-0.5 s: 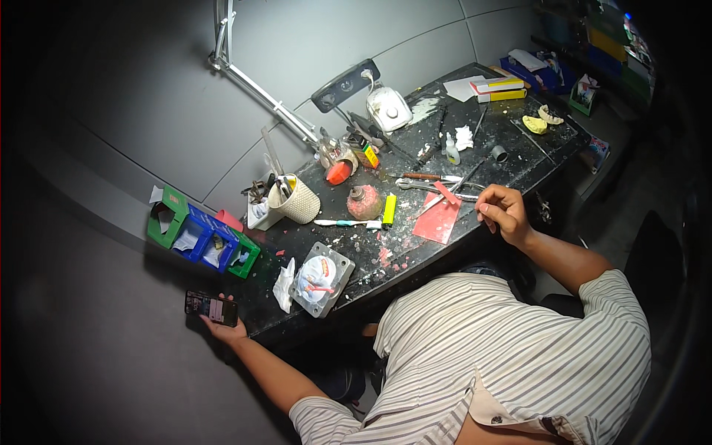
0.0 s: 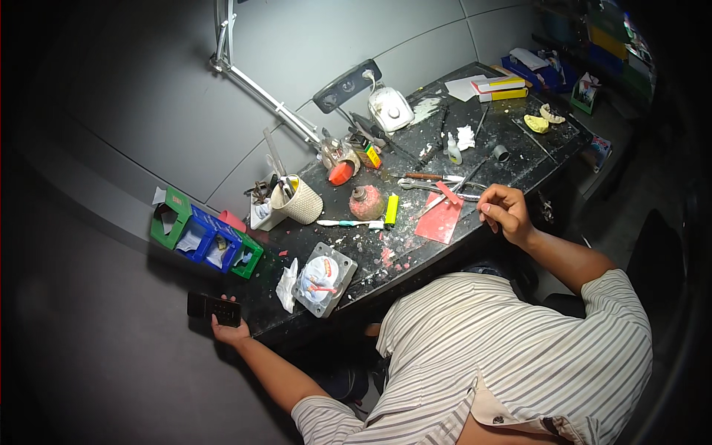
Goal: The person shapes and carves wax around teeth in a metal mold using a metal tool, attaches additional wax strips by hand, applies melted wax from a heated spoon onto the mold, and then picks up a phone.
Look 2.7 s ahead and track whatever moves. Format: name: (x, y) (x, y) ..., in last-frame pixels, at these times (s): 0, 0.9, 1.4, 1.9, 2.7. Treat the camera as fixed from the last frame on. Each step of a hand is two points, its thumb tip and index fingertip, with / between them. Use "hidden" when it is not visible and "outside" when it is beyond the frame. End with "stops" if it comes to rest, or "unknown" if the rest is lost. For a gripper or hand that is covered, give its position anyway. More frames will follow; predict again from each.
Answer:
left hand: (209, 315)/(214, 297) (208, 314)/(211, 299) (220, 313)/(216, 299) (221, 315)/(216, 298) (225, 322)/(216, 297)

